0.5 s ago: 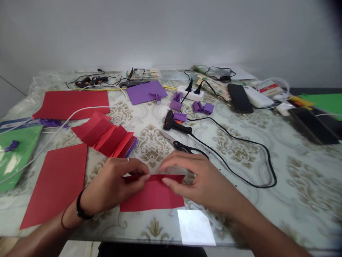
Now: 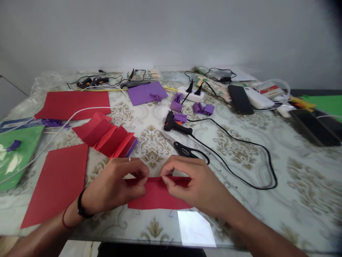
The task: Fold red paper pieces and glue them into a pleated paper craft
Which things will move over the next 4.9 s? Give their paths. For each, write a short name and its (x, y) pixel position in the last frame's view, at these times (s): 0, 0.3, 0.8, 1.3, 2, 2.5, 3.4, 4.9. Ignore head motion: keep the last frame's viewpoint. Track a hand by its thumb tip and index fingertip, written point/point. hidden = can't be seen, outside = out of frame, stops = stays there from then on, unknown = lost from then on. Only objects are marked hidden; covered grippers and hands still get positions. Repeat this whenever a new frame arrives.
small folded red paper piece: (158, 193) (171, 182) (160, 184) (166, 165) (156, 158) (159, 164) (157, 165) (152, 186)
left hand: (139, 179)/(145, 183) (131, 165)/(132, 168) (147, 170)/(148, 168) (150, 169)/(144, 162) (139, 156)/(131, 156) (144, 163)/(146, 158) (144, 162)/(145, 154) (152, 187)/(144, 191)
right hand: (169, 177)/(165, 183) (181, 164)/(180, 168) (169, 166)/(166, 162) (160, 171)/(160, 174) (171, 157)/(174, 161) (170, 160)/(168, 163) (166, 159)/(166, 153) (159, 172)/(154, 169)

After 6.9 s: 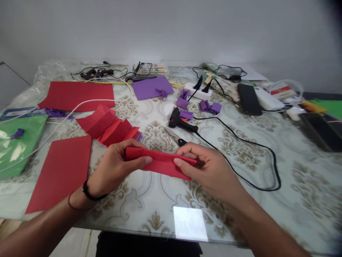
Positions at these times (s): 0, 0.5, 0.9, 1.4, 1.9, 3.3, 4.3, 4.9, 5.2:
small folded red paper piece: (161, 163) (156, 178) (159, 192) (159, 199) (158, 197) (156, 173) (158, 167) (141, 152) (141, 154)
left hand: (151, 158)/(145, 156) (160, 166)/(155, 158) (163, 173)/(164, 177) (164, 174)/(160, 186) unknown
right hand: (172, 160)/(175, 163) (158, 174)/(163, 181) (161, 164)/(172, 178) (162, 162)/(170, 177) (162, 161)/(173, 179) (157, 166)/(173, 181) (164, 160)/(167, 165) (170, 172)/(173, 173) (174, 159)/(173, 162)

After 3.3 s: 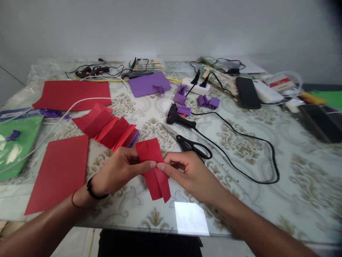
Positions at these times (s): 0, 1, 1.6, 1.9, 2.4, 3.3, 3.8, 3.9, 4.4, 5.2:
small folded red paper piece: (153, 170) (155, 164) (137, 149) (137, 151) (157, 173) (158, 172) (158, 172) (158, 174) (171, 169) (154, 169)
left hand: (156, 162)/(155, 169) (157, 161)/(157, 163) (141, 149)/(138, 147) (140, 148)/(140, 147) (152, 162)/(153, 158) (152, 166)/(152, 172) (155, 169)/(159, 170) (153, 169)/(156, 170) (139, 165)/(143, 167) (148, 166)/(145, 176)
right hand: (154, 164)/(170, 178) (161, 157)/(164, 162) (167, 168)/(170, 169) (171, 156)/(170, 159) (168, 170)/(171, 173) (187, 159)/(188, 164) (162, 168)/(161, 173) (163, 168)/(162, 173) (178, 161)/(177, 164) (174, 163)/(173, 169)

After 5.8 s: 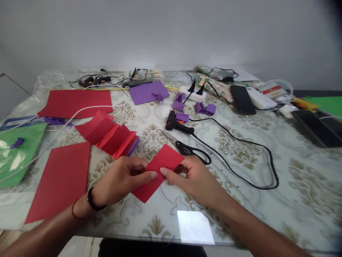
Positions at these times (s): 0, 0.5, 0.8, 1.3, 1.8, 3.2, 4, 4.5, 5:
small folded red paper piece: (157, 172) (157, 179) (155, 170) (155, 177) (162, 180) (156, 174) (150, 166) (158, 178) (168, 176)
left hand: (157, 174)/(149, 183) (158, 176)/(142, 184) (157, 165)/(150, 176) (156, 169)/(158, 176) (157, 172)/(155, 172) (148, 168)/(150, 172) (140, 161)/(142, 163) (156, 177)/(159, 179) (133, 169)/(138, 171)
right hand: (158, 170)/(169, 183) (167, 156)/(174, 174) (162, 160)/(169, 165) (160, 164)/(167, 168) (160, 168)/(162, 173) (167, 168)/(169, 172) (187, 166)/(186, 168) (165, 175)/(164, 182) (175, 173)/(176, 181)

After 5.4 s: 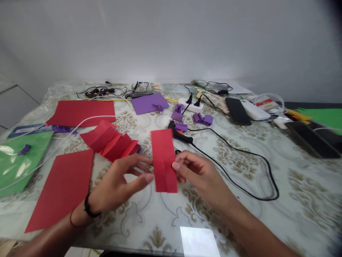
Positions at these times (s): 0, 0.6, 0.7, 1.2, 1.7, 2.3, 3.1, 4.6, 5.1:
small folded red paper piece: (164, 161) (158, 183) (158, 184) (162, 190) (159, 182) (159, 188) (156, 171) (156, 182) (158, 186)
left hand: (153, 174)/(154, 165) (151, 179)/(153, 185) (152, 179)/(154, 184) (152, 186)/(156, 192) (148, 178)/(152, 184) (148, 184)/(151, 189) (159, 180)/(156, 186) unknown
right hand: (171, 162)/(173, 167) (164, 178)/(166, 182) (165, 179)/(164, 181) (168, 187)/(166, 191) (174, 177)/(171, 176) (170, 185)/(169, 190) (169, 164)/(170, 169) (164, 174)/(162, 159) (166, 170)/(170, 163)

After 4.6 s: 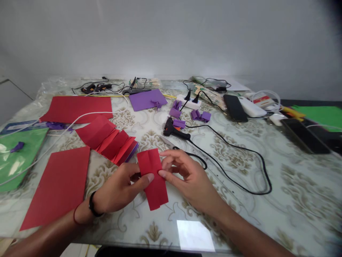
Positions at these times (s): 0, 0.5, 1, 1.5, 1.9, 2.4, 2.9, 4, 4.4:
small folded red paper piece: (153, 178) (154, 182) (155, 170) (157, 183) (154, 187) (149, 163) (155, 177) (151, 189) (152, 188)
right hand: (161, 171)/(159, 156) (163, 167)/(167, 160) (158, 171)/(157, 162) (158, 172)/(157, 172) (158, 170)/(157, 174) (172, 151)/(164, 173) (155, 172)/(163, 180) (157, 173)/(156, 177) (159, 170)/(159, 175)

